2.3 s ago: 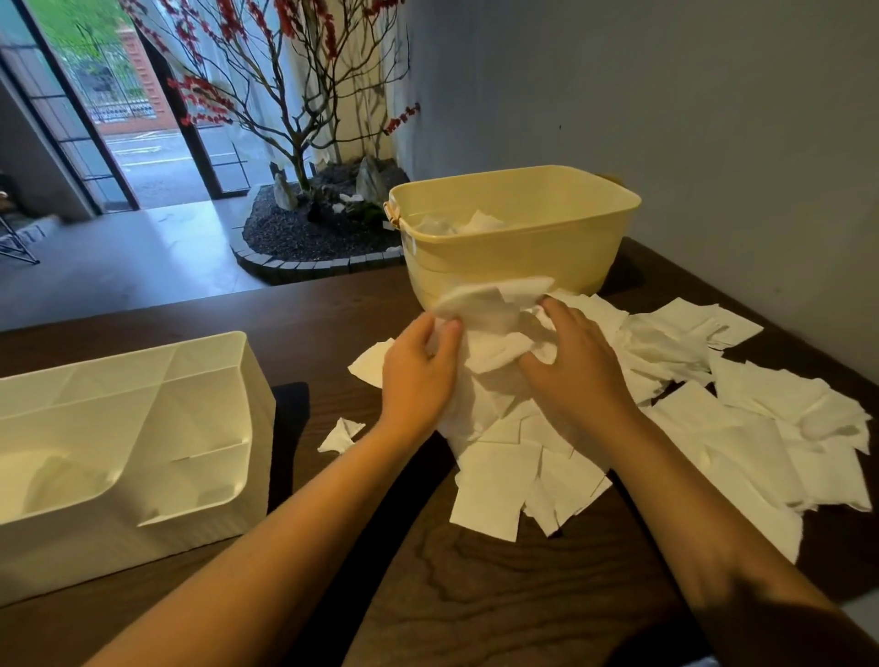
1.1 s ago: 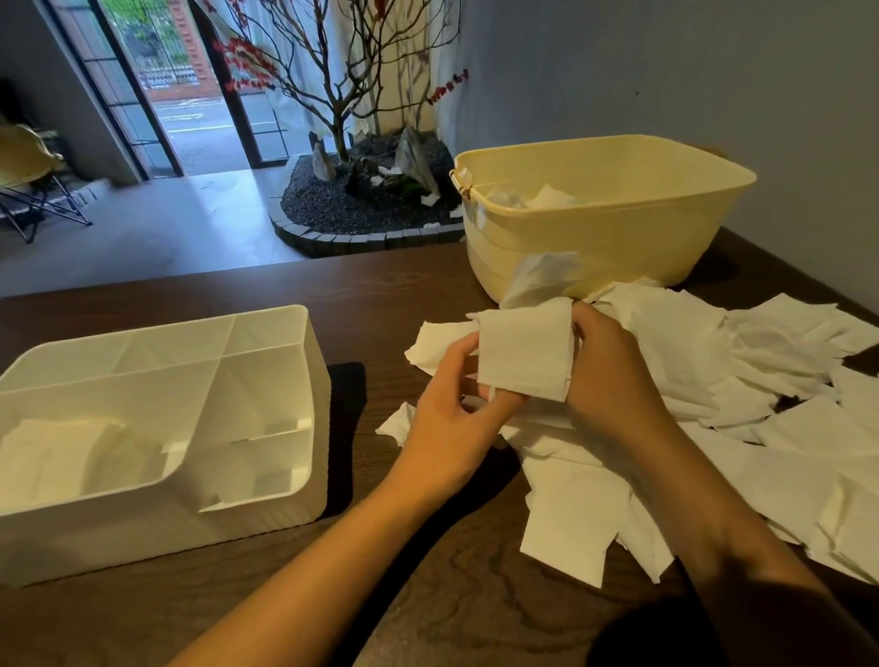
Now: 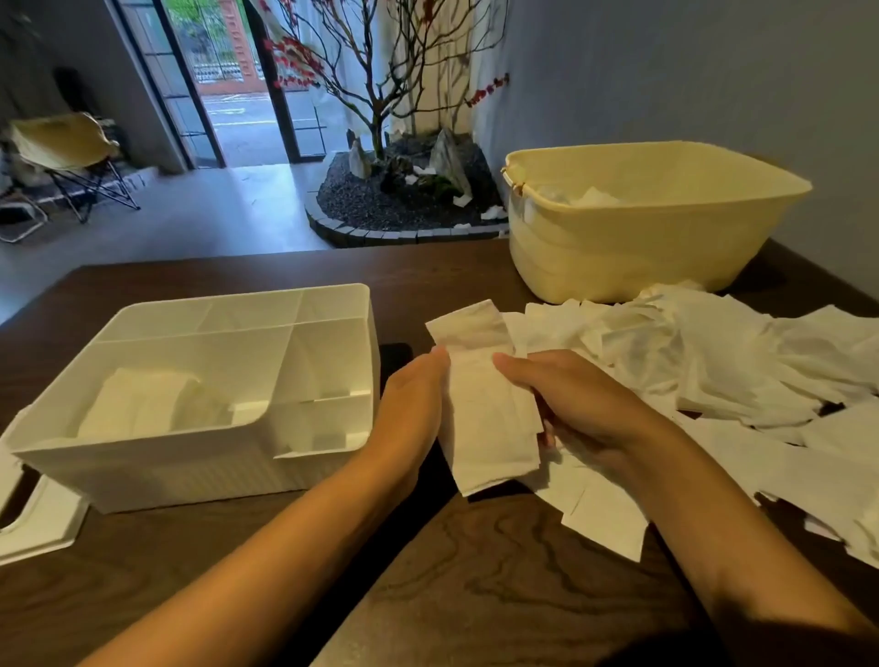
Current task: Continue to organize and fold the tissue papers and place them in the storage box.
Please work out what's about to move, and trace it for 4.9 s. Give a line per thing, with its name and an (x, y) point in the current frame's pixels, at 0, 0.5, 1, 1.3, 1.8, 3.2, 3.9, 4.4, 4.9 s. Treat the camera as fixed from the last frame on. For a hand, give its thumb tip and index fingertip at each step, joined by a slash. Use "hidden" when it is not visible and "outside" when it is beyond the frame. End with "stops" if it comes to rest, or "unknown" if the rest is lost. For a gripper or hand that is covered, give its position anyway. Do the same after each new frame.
stack of white tissues: (485, 402) (493, 404) (480, 388) (470, 406) (474, 390) (471, 424) (491, 419) (496, 381) (499, 379)
left hand: (443, 341)/(463, 356) (457, 382)/(455, 391) (441, 369)/(445, 380) (430, 368)/(435, 377) (454, 389)/(450, 381) (461, 429)/(465, 394) (496, 405)/(497, 377) (498, 371)/(493, 351) (475, 360)/(467, 344)
right hand: (492, 352)/(474, 382) (511, 341)/(486, 356) (503, 360)/(474, 355) (490, 357)/(455, 374) (492, 386)/(477, 362) (468, 442)/(463, 396) (635, 364)/(603, 290) (611, 315)/(602, 299) (507, 378)/(537, 295)

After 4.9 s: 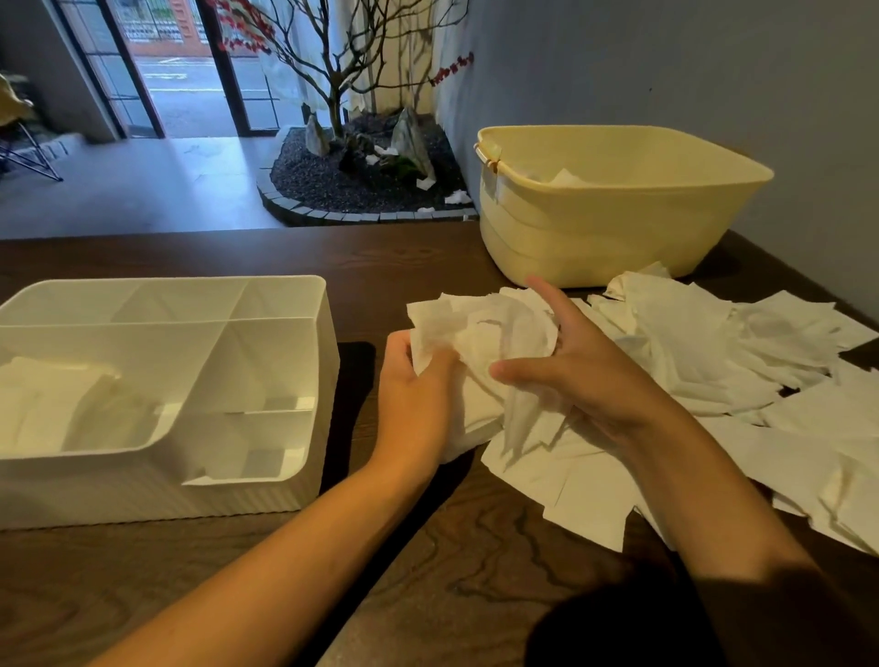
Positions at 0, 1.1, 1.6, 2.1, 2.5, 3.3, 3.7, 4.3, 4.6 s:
stack of white tissues: (478, 364) (430, 368) (430, 356) (412, 335) (402, 326) (423, 335) (474, 384) (488, 363) (480, 368)
left hand: (453, 344)/(444, 327) (418, 336)/(413, 322) (422, 330)/(419, 330) (399, 318)/(397, 312) (386, 311)/(389, 301) (390, 310)/(409, 311) (422, 317)/(438, 329) (433, 332)/(450, 347) (433, 340)/(463, 339)
right hand: (488, 363)/(516, 276) (465, 406)/(460, 333) (500, 361)/(483, 358) (544, 308)/(549, 297) (510, 317)/(510, 314) (505, 319)/(500, 306) (490, 326)/(481, 315) (509, 312)/(496, 297) (522, 328)/(522, 302)

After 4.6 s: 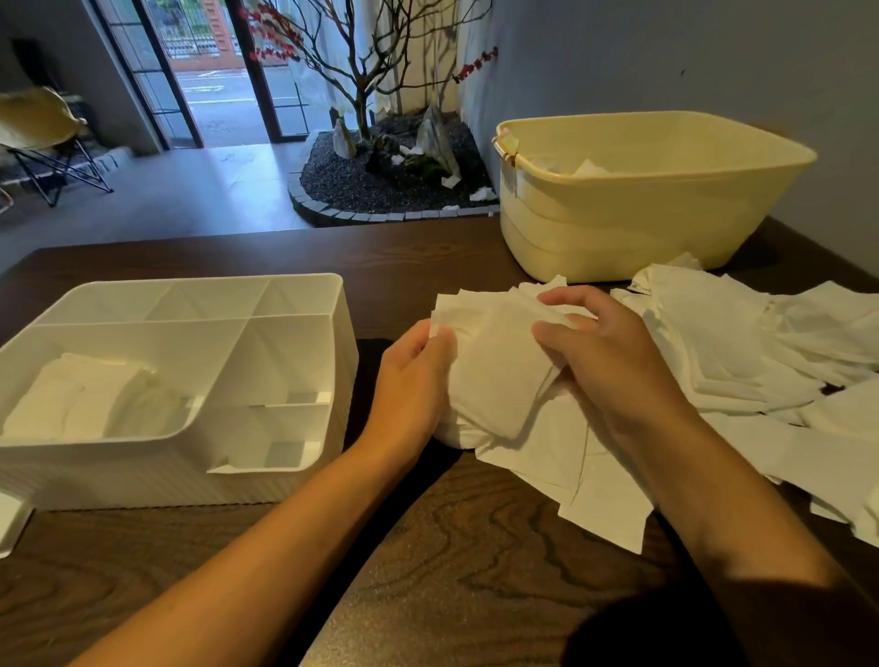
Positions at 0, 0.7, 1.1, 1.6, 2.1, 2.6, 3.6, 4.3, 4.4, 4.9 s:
stack of white tissues: (494, 364) (494, 406) (501, 371) (397, 472) (361, 495) (364, 506) (356, 547) (370, 512) (371, 515) (333, 465)
left hand: (447, 337)/(477, 335) (475, 333)/(508, 356) (499, 384)/(507, 315) (378, 487)/(374, 428) (328, 513)/(302, 488) (333, 502)/(318, 471) (336, 558)/(334, 513) (331, 540)/(333, 482) (334, 538)/(336, 484) (307, 499)/(299, 448)
right hand: (536, 324)/(537, 297) (498, 364)/(477, 335) (507, 355)/(504, 276) (414, 470)/(406, 435) (397, 492)/(397, 424) (401, 517)/(383, 438) (405, 501)/(392, 462) (390, 528)/(380, 446) (406, 532)/(378, 463) (378, 469)/(365, 426)

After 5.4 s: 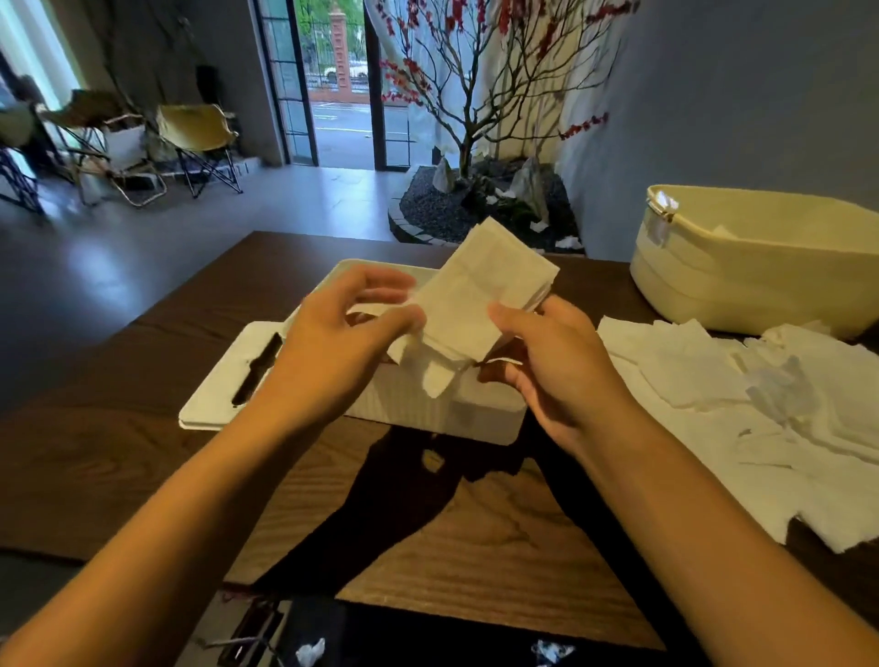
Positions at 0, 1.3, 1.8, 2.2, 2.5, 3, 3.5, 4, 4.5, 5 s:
stack of white tissues: (478, 296) (375, 324) (366, 327) (353, 332) (358, 340) (358, 345) (402, 340) stops
left hand: (415, 308)/(416, 283) (344, 317)/(364, 272) (344, 299)/(361, 262) (337, 306)/(355, 271) (333, 305)/(350, 275) (334, 309)/(351, 275) (384, 293)/(384, 273) (686, 398)/(679, 372) (745, 408)/(704, 344) (690, 365)/(710, 363)
right hand: (487, 307)/(478, 288) (395, 342)/(391, 340) (371, 329)/(392, 349) (352, 355)/(355, 341) (360, 363)/(360, 344) (361, 360)/(354, 340) (435, 290)/(434, 292) (689, 358)/(679, 358) (733, 370)/(717, 346) (726, 366)/(712, 343)

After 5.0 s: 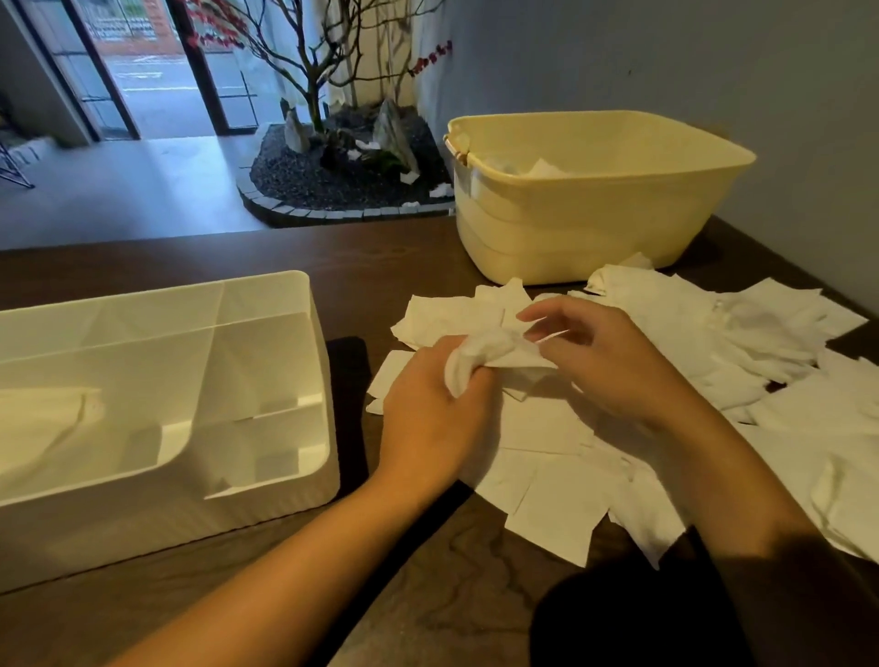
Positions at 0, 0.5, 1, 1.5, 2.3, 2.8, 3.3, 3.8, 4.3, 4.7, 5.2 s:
stack of white tissues: (497, 353) (483, 345) (483, 343) (489, 339) (493, 327) (477, 327) (463, 339) (481, 329) (489, 313) (487, 325) (485, 354)
left hand: (489, 352)/(505, 349) (467, 340)/(471, 321) (462, 373)/(445, 299) (457, 339)/(450, 320) (482, 327)/(444, 279) (434, 314)/(444, 311) (436, 319)/(433, 298) (436, 316)/(443, 293) (450, 317)/(459, 294) (440, 305)/(456, 290) (477, 323)/(490, 307)
right hand: (534, 338)/(516, 314) (495, 360)/(486, 329) (495, 360)/(487, 355) (503, 328)/(503, 305) (520, 326)/(521, 287) (518, 326)/(525, 282) (493, 345)/(497, 286) (534, 309)/(538, 257) (543, 309)/(539, 265) (527, 311)/(518, 306) (502, 359)/(496, 358)

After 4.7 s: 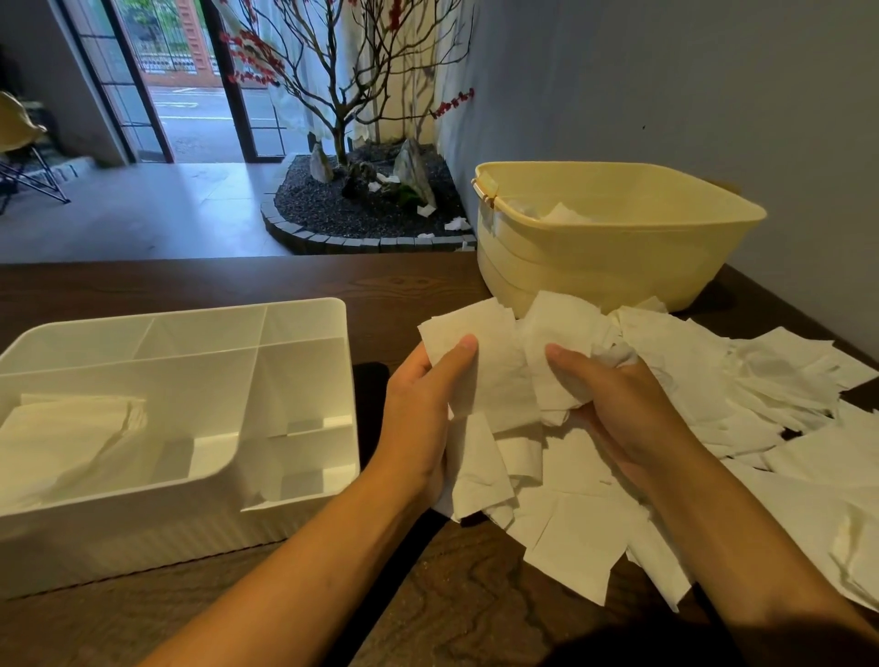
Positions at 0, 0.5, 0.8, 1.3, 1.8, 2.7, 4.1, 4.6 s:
stack of white tissues: (511, 358) (510, 385) (497, 368) (495, 374) (496, 364) (516, 357) (501, 393) (502, 393)
left hand: (469, 337)/(484, 323) (503, 355)/(516, 340) (481, 352)/(480, 333) (487, 354)/(481, 349) (504, 374)/(505, 340) (499, 354)/(494, 336) (502, 355)/(520, 343) (509, 370)/(528, 347)
right hand: (549, 346)/(540, 341) (523, 390)/(519, 389) (518, 361)/(515, 343) (529, 359)/(527, 327) (516, 367)/(495, 352) (531, 356)/(520, 327) (527, 354)/(513, 376) (524, 383)/(532, 411)

